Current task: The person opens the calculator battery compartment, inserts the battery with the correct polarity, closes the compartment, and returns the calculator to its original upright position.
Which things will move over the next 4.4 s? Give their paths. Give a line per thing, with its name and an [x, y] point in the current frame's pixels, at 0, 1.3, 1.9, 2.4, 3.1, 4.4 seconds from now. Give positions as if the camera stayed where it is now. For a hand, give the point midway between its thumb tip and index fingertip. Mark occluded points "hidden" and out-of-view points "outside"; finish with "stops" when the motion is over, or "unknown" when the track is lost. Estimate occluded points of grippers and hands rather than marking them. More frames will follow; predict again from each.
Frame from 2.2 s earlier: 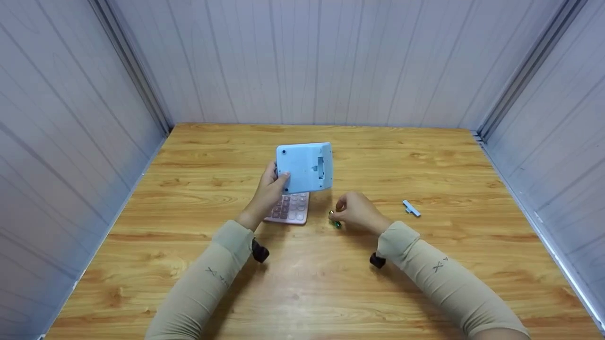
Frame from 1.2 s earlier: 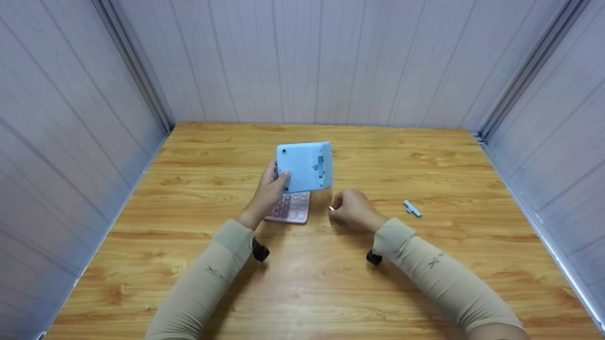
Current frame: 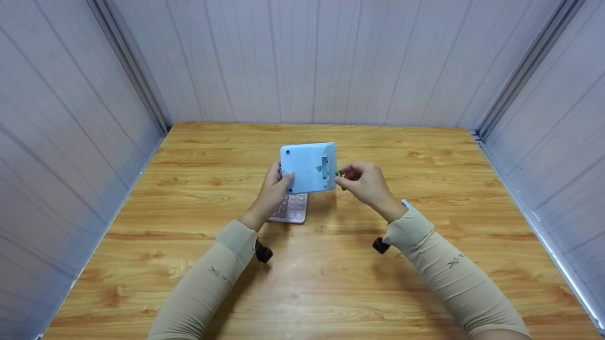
light blue calculator: [308, 168] [325, 174] stops
left hand: [287, 164] [304, 169] stops
right hand: [333, 177] [341, 166] [342, 165] [347, 160] [347, 163] [365, 171]

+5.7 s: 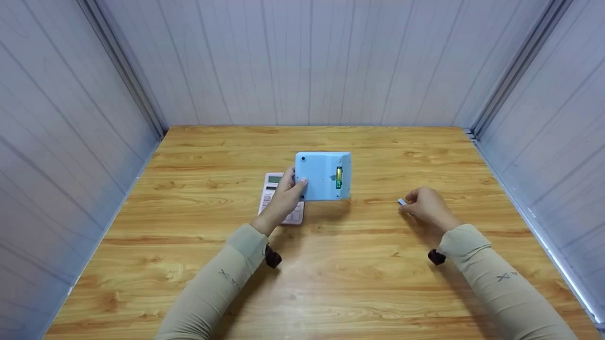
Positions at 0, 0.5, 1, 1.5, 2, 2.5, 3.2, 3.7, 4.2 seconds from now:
light blue battery cover: [403, 203] [402, 204] [391, 192] [373, 182] [362, 179] [352, 176] stops
left hand: [302, 170] [302, 170] [304, 170] [306, 169] [307, 170] [309, 170] [311, 172] stops
right hand: [398, 203] [397, 208] [385, 195] [368, 183] [357, 181] [345, 178] stops

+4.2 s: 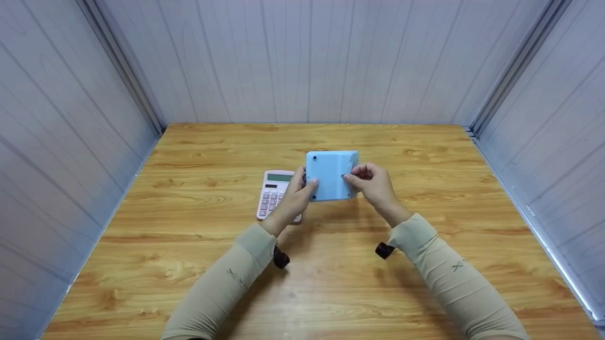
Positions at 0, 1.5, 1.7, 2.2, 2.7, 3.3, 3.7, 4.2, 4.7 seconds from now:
light blue calculator: [332, 176] [337, 175] [339, 178] [344, 182] [345, 185] [349, 188] [346, 193] [343, 196] [341, 198]
left hand: [313, 170] [322, 175] [324, 180] [334, 191] [331, 191] [326, 201] [325, 208] [325, 214] unknown
right hand: [345, 174] [350, 172] [350, 172] [353, 178] [358, 180] [364, 181] [359, 185] [355, 189] unknown

